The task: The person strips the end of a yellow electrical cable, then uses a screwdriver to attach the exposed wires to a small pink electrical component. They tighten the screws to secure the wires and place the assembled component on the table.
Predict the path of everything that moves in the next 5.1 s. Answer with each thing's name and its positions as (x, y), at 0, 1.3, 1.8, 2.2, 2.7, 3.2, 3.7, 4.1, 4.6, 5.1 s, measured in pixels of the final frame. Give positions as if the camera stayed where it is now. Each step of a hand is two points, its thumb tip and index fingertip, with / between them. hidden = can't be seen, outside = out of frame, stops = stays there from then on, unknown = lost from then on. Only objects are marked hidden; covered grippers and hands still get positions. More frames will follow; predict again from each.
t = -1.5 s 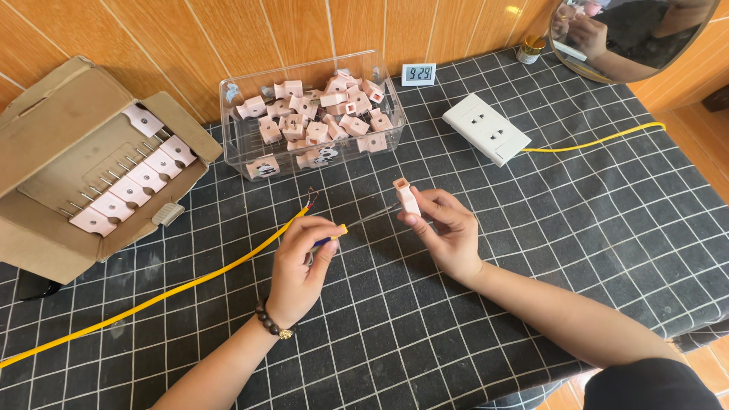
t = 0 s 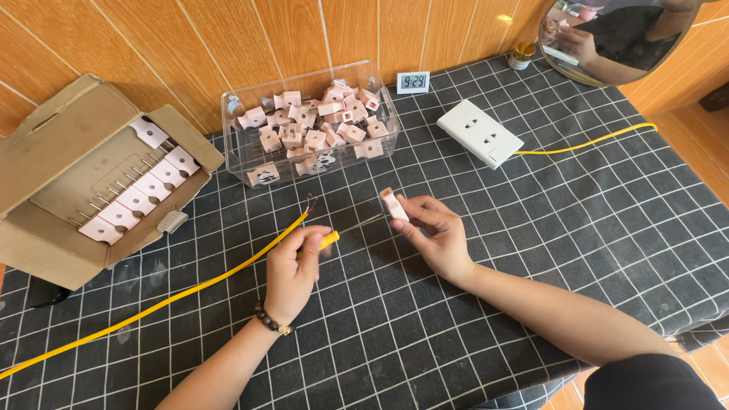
yellow and blue screwdriver: (337, 235) (335, 235) (335, 238) (338, 235) (342, 236) (351, 244) (349, 242) (349, 236) (340, 234) (337, 237)
pink plug housing half: (394, 206) (392, 207) (390, 209) (392, 205) (401, 190) (396, 197) (395, 200) (397, 196) (399, 198) (396, 204)
left hand: (317, 234)/(328, 231) (321, 235)/(326, 230) (316, 232)/(328, 235) (334, 241)/(333, 230) (337, 244)/(339, 233) (343, 252)/(348, 243) (342, 252)/(346, 238) (339, 252)/(350, 235) (328, 239)/(332, 222) (315, 233)/(329, 235)
right hand: (397, 223)/(401, 195) (391, 225)/(395, 198) (389, 226)/(393, 199) (393, 217)/(394, 197) (410, 194)/(399, 184) (410, 198)/(389, 191) (406, 202)/(386, 192) (400, 206)/(392, 184) (394, 215)/(397, 186) (389, 223)/(391, 191)

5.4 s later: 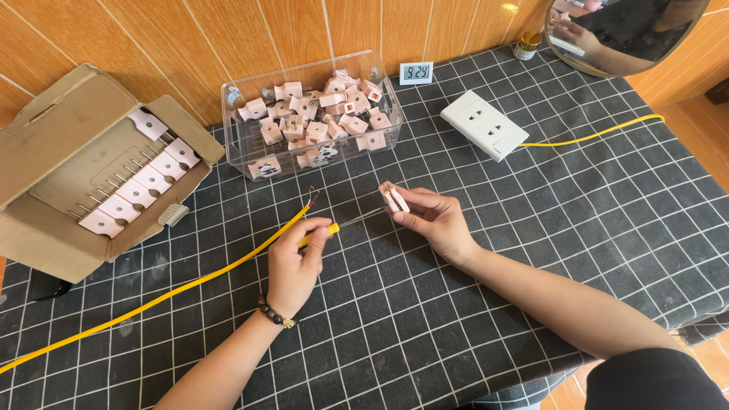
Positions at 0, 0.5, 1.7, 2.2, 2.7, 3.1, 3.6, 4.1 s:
pink plug housing half: (398, 198) (399, 198) (402, 191) (402, 193) (410, 189) (423, 174) (432, 177) (432, 178)
left hand: (323, 229)/(329, 221) (320, 230)/(334, 232) (344, 244)/(342, 228) (337, 239)/(336, 227) stops
right hand: (389, 217)/(392, 186) (388, 217)/(391, 184) (391, 209)/(399, 180) (389, 211)/(398, 180) (402, 193)/(397, 183) (417, 177)/(416, 172) (429, 181)/(441, 158) (394, 233)/(393, 227)

